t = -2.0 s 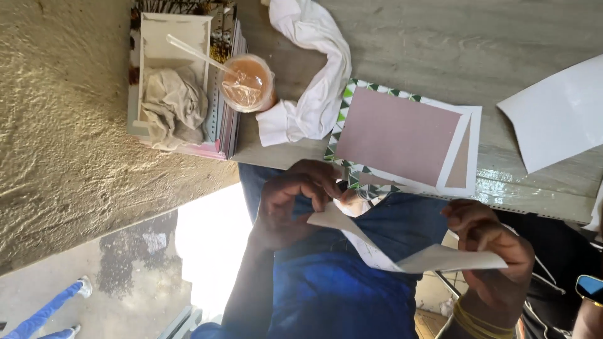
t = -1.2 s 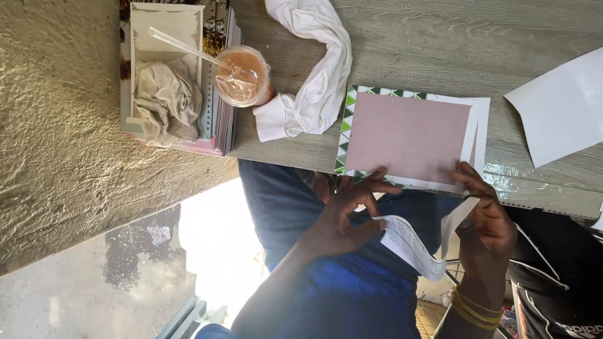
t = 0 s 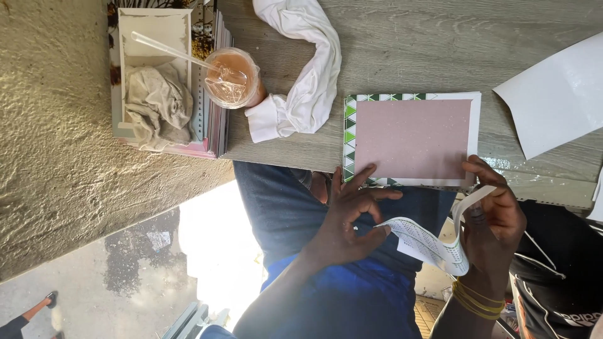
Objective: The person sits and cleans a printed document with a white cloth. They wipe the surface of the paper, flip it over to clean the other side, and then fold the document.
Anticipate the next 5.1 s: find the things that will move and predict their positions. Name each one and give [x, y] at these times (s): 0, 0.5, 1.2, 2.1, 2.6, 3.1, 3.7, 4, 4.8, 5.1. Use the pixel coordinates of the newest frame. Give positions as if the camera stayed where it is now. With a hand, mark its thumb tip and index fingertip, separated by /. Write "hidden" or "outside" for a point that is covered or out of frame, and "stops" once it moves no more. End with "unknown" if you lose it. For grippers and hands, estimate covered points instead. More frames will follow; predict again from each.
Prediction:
white printed sheet with green-headed tables: [435, 250] [436, 243] [414, 217] [405, 176] [406, 144] [407, 145] [412, 145] [409, 139] stops
pink cover board with green patterned border: [411, 139] [410, 138] [409, 138] [402, 116] [402, 116] [402, 116] [402, 116] [402, 116] hidden hidden
left hand: [386, 226]/[374, 227] [389, 218]/[378, 219] [371, 197]/[362, 201] [341, 152]/[335, 153] [345, 122]/[346, 120] [349, 141]/[344, 128] [346, 146]/[350, 140] [352, 120]/[341, 113] [349, 121]/[354, 104] [346, 124]/[354, 102]
right hand: [471, 200]/[470, 182] [472, 198]/[469, 187] [464, 191]/[472, 191] [473, 167]/[485, 169] [471, 132]/[467, 127] [473, 130]/[469, 125] [469, 131]/[467, 126] [475, 129]/[471, 121] [476, 123]/[470, 106] [477, 124]/[470, 107]

